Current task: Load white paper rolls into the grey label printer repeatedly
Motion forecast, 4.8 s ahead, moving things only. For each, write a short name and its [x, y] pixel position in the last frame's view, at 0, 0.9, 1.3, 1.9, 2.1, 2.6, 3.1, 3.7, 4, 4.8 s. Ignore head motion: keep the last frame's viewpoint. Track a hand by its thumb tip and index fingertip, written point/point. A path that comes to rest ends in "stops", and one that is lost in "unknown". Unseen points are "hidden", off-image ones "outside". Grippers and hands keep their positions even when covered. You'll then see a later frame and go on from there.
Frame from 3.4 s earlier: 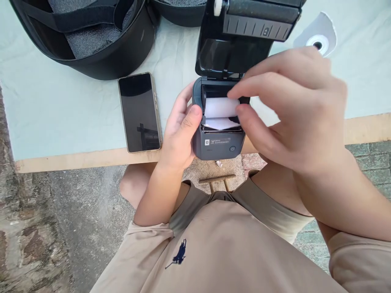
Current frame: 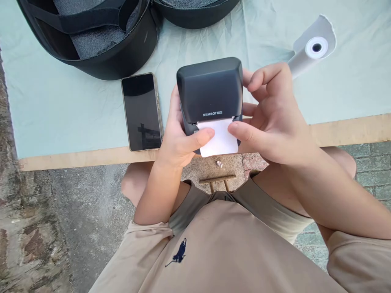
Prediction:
grey label printer: [211, 102] [221, 111] [218, 108] [217, 102] [222, 111] [220, 111] [217, 108] [214, 104] [213, 106] [212, 107]
white paper roll with wide black core: hidden hidden hidden hidden [221, 101] [222, 104] [233, 111] [321, 89] [293, 77] [273, 69]
left hand: [215, 134]/[201, 87] [208, 115]/[212, 92] [177, 94]/[211, 90] [175, 91]/[206, 97] [193, 99]/[213, 89] [198, 102]/[214, 81] [196, 101]/[211, 84] [186, 94]/[206, 79] [185, 94]/[205, 87] [183, 98]/[201, 88]
right hand: [227, 133]/[247, 96] [228, 133]/[233, 73] [235, 116]/[240, 58] [235, 118]/[249, 62] unknown

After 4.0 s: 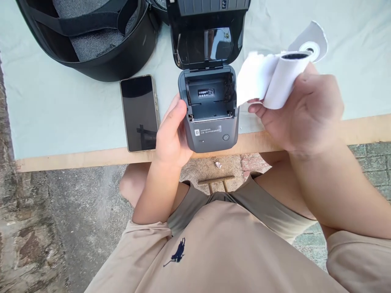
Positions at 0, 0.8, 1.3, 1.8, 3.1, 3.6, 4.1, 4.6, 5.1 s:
white paper roll with wide black core: [285, 80] [267, 73] [253, 83] stops
white paper roll with narrow core: [310, 50] [310, 50] [310, 50] hidden [281, 92] [311, 55] [296, 74] [326, 49] [320, 69]
right hand: [292, 78]/[282, 61] [258, 86]/[265, 62] [265, 98]/[297, 40] unknown

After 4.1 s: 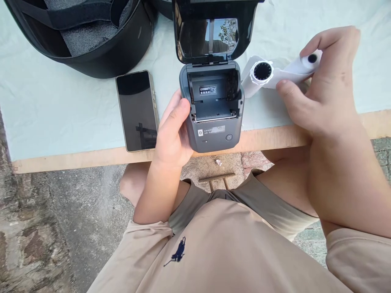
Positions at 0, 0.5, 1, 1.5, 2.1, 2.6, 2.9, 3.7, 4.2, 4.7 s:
grey label printer: [211, 104] [213, 104] [213, 104] [213, 108] [215, 107] [210, 104] [211, 104] [211, 103] [221, 106] [218, 115]
white paper roll with narrow core: [302, 67] [337, 39] [334, 59] [242, 77] [220, 98] [207, 100] [212, 101] [213, 105] hidden hidden
left hand: [185, 95]/[205, 81] [185, 95]/[203, 84] [186, 93]/[207, 81] [204, 107]/[206, 91] [209, 110]/[210, 91] [204, 107]/[206, 88] [209, 112]/[208, 92] [214, 124]/[206, 91] [221, 139]/[191, 73] [195, 122]/[209, 100]
right hand: [282, 93]/[295, 58] [314, 67]/[349, 12] [304, 72]/[323, 28] [237, 104]/[231, 67] [228, 96]/[223, 102] [214, 134]/[204, 125] [230, 121]/[226, 105] [233, 123]/[245, 73] [298, 68]/[278, 30] [226, 138]/[238, 68]

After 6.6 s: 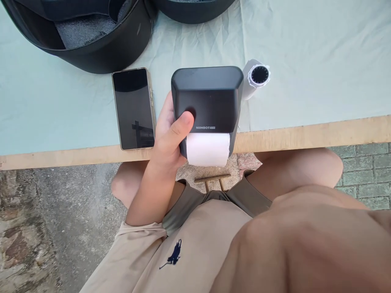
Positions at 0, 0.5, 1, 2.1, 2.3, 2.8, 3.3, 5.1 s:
grey label printer: [206, 110] [210, 107] [212, 109] [215, 111] [216, 109] [213, 109] [216, 109] [221, 117]
white paper roll with narrow core: hidden hidden hidden [216, 104] [216, 105] [224, 103] hidden [291, 83]
left hand: [187, 103]/[201, 86] [188, 107]/[195, 83] [168, 91]/[197, 91] [191, 99]/[207, 76] [194, 101]/[207, 75] [190, 97]/[204, 81] [188, 95]/[207, 83] [190, 101]/[215, 103]

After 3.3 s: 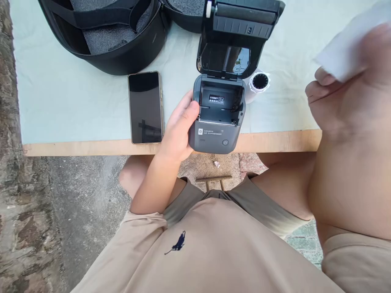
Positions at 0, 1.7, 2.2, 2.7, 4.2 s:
grey label printer: [219, 110] [222, 117] [218, 121] [216, 105] [215, 104]
white paper roll with wide black core: [257, 85] [257, 85] [257, 85] [257, 85] [276, 96]
left hand: [195, 96]/[212, 87] [196, 102]/[218, 104] [188, 101]/[220, 101] [190, 95]/[208, 83] [189, 92]/[204, 83]

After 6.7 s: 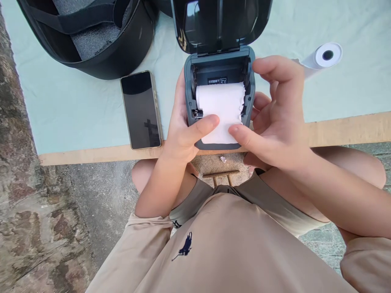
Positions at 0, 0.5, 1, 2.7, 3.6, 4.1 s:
grey label printer: [220, 96] [228, 101] [234, 96] [230, 104] stops
white paper roll with wide black core: [220, 96] [230, 102] [230, 112] hidden [230, 92] [232, 104]
left hand: [213, 117]/[199, 62] [222, 134]/[209, 68] [225, 132]/[222, 90] [176, 89]/[218, 84] [194, 92]/[220, 93] [210, 94]/[227, 85]
right hand: [231, 130]/[249, 69] [240, 118]/[269, 52] unknown

